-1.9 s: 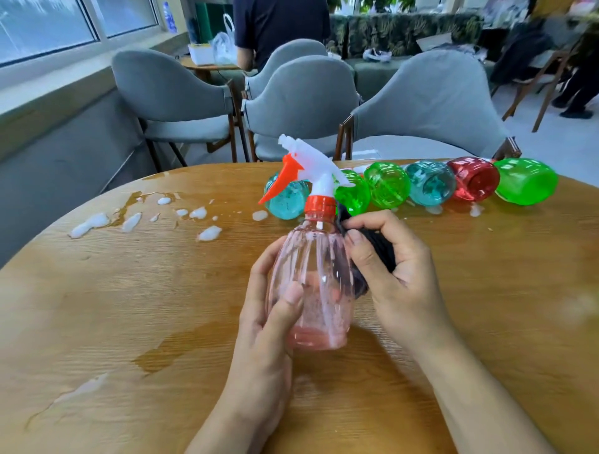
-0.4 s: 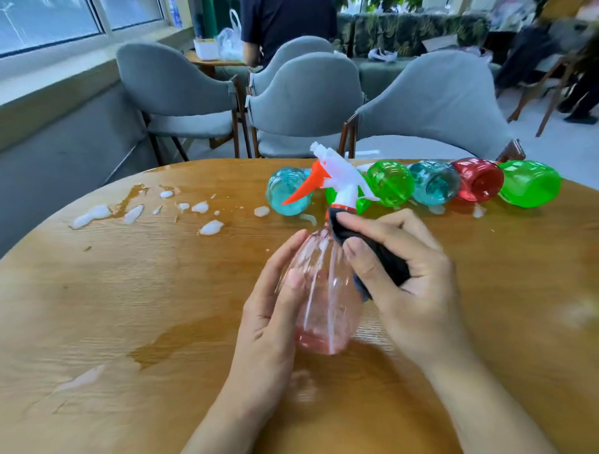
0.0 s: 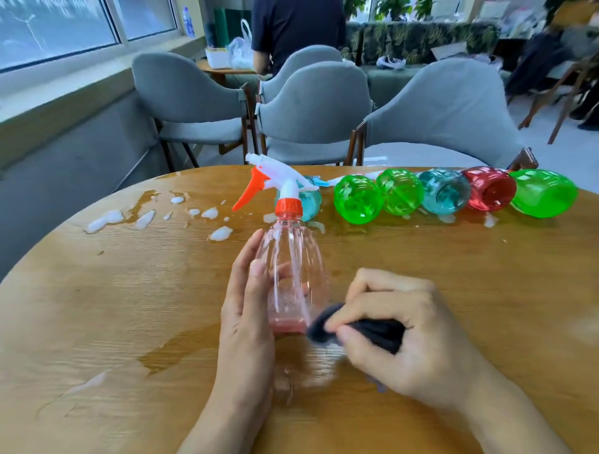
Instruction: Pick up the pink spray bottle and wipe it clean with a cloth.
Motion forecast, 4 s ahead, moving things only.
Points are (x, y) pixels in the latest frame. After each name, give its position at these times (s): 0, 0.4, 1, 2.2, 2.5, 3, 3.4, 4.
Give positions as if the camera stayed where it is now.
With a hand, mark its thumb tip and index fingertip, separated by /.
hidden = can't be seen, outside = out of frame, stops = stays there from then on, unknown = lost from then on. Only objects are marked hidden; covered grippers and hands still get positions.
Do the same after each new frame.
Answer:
pink spray bottle: (291, 264) (298, 262) (292, 260) (328, 280) (320, 274) (290, 258) (311, 277) (308, 271)
dark gray cloth: (360, 331) (354, 288) (373, 264) (359, 253) (326, 277) (390, 280) (327, 286) (387, 278)
left hand: (267, 258)/(271, 224) (280, 259)/(279, 221) (278, 258)/(273, 219) (325, 291)/(316, 239) (295, 268)/(300, 234) (252, 258)/(279, 222) (292, 251)/(303, 233) (272, 255)/(290, 229)
right hand: (339, 325)/(327, 329) (347, 288)/(352, 252) (400, 258)/(402, 219) (345, 256)/(337, 220) (325, 288)/(306, 253) (401, 247)/(361, 251) (319, 298)/(306, 257) (407, 232)/(374, 231)

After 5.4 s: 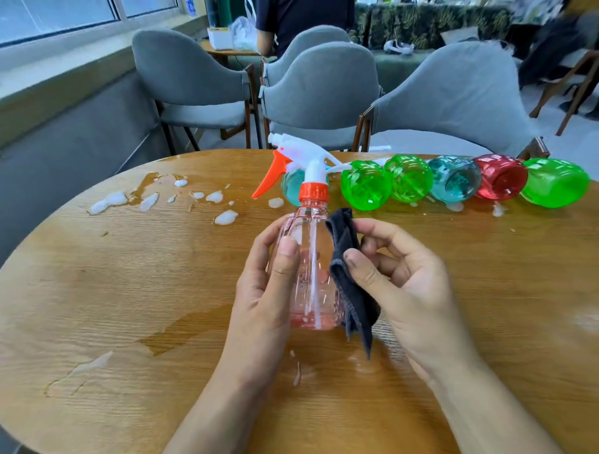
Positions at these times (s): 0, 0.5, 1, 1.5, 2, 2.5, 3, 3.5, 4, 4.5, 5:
pink spray bottle: (312, 256) (305, 253) (304, 249) (279, 235) (319, 256) (302, 247) (316, 253) (335, 263) (311, 255) (304, 251) (327, 265)
dark gray cloth: (351, 278) (344, 279) (362, 274) (355, 295) (372, 272) (357, 277) (362, 277) (356, 234) (375, 241) (314, 299) (382, 250)
left hand: (301, 234)/(305, 215) (290, 239)/(302, 216) (284, 227)/(296, 214) (252, 222)/(269, 199) (308, 243)/(308, 217) (286, 231)/(286, 208) (305, 245)/(306, 215) (313, 249)/(324, 220) (287, 232)/(302, 209) (269, 234)/(295, 211) (305, 252)/(310, 215)
right hand: (345, 257)/(346, 227) (356, 255)/(347, 242) (368, 245)/(365, 249) (376, 250)/(373, 255) (392, 232)/(369, 214) (360, 242)/(345, 228) (365, 240)/(344, 225) (369, 231)/(347, 203) (380, 233)/(361, 200) (310, 312)/(288, 288) (359, 237)/(357, 219)

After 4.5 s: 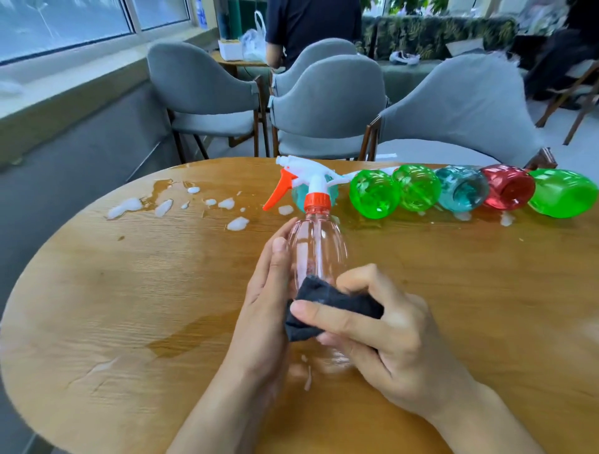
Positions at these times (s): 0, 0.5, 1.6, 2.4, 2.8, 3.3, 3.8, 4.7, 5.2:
pink spray bottle: (317, 257) (340, 272) (312, 255) (297, 288) (308, 304) (284, 289) (297, 299) (275, 281) (291, 289)
dark gray cloth: (328, 304) (394, 258) (403, 292) (324, 314) (374, 286) (299, 361) (364, 322) (308, 383) (304, 323)
left hand: (284, 241)/(309, 219) (320, 258)/(323, 223) (260, 244)/(307, 227) (274, 279)/(286, 246) (278, 295)/(288, 249) (254, 271)/(278, 249) (276, 284)/(287, 246) (243, 264)/(262, 231) (260, 275)/(280, 243)
right hand: (324, 317)/(302, 293) (371, 245)/(369, 227) (387, 258)/(374, 241) (311, 327)/(292, 288) (362, 272)/(346, 236) (295, 382)/(269, 348) (362, 295)/(352, 276) (319, 371)/(278, 345) (297, 332)/(273, 303)

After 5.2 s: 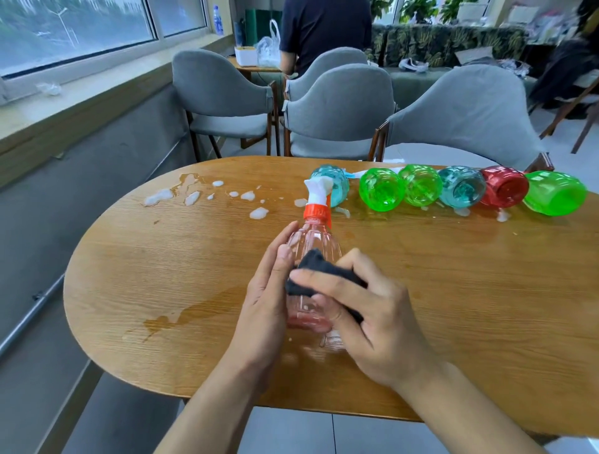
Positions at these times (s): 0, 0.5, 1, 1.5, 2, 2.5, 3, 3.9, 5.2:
pink spray bottle: (314, 256) (308, 252) (326, 262) (305, 253) (332, 270) (304, 246) (325, 263) (327, 272) (291, 251)
dark gray cloth: (325, 279) (391, 297) (389, 261) (312, 297) (355, 256) (343, 294) (377, 255) (349, 255) (311, 301)
left hand: (290, 243)/(304, 220) (272, 236)/(295, 217) (312, 246)/(313, 217) (288, 239)/(295, 215) (317, 254)/(325, 226) (282, 231)/(291, 216) (310, 249)/(310, 219) (310, 252)/(311, 226) (271, 236)/(299, 238)
right hand: (320, 285)/(301, 264) (381, 259)/(355, 261) (400, 228)/(381, 214) (324, 293)/(301, 289) (357, 241)/(335, 233) (347, 280)/(322, 274) (387, 230)/(367, 216) (347, 248)/(334, 230) (313, 297)/(293, 287)

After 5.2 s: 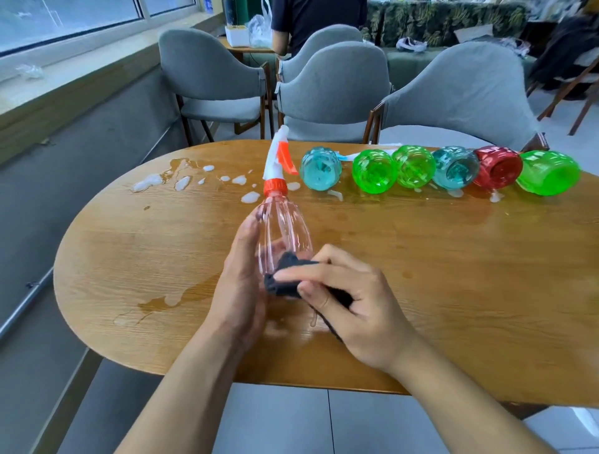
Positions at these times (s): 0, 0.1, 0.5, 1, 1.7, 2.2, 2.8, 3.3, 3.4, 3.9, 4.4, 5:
pink spray bottle: (281, 232) (297, 240) (286, 236) (298, 231) (315, 254) (311, 255) (316, 252) stops
dark gray cloth: (299, 281) (339, 248) (310, 264) (345, 265) (355, 199) (332, 206) (347, 203) (365, 190) (352, 196) (367, 189) (341, 202) (361, 191)
left hand: (260, 217)/(289, 220) (279, 218)/(296, 211) (263, 223)/(289, 224) (306, 240)/(282, 205) (333, 270)/(305, 214) (329, 268)/(303, 214) (334, 268)/(309, 212) (335, 270)/(309, 212) (335, 268)/(308, 212) (331, 269)/(308, 211) stops
right hand: (301, 276)/(281, 268) (339, 230)/(319, 214) (308, 265)/(290, 250) (348, 231)/(334, 212) (347, 194)/(342, 172) (326, 206)/(320, 186) (338, 202)/(334, 179) (356, 188)/(357, 164) (342, 196)/(339, 173) (357, 189)/(358, 165) (336, 204)/(331, 178) (351, 192)/(350, 167)

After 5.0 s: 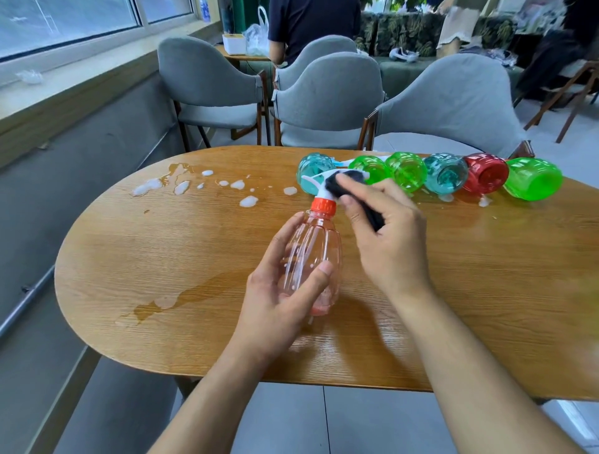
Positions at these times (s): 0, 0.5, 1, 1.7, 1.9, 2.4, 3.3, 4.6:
pink spray bottle: (313, 252) (313, 253) (314, 250) (313, 251) (309, 248) (301, 242) (317, 252) (330, 243)
dark gray cloth: (356, 195) (345, 201) (379, 184) (370, 191) (337, 204) (354, 210) (399, 183) (379, 275)
left hand: (326, 268)/(304, 214) (329, 268)/(306, 215) (330, 267)/(305, 213) (326, 265)/(304, 212) (320, 262)/(300, 211) (313, 254)/(289, 207) (332, 265)/(308, 209) (295, 240)/(308, 214)
right hand: (346, 196)/(345, 173) (338, 198)/(334, 176) (374, 181)/(377, 159) (365, 188)/(367, 165) (332, 207)/(328, 181) (347, 210)/(343, 190) (393, 172)/(392, 152) (372, 240)/(372, 220)

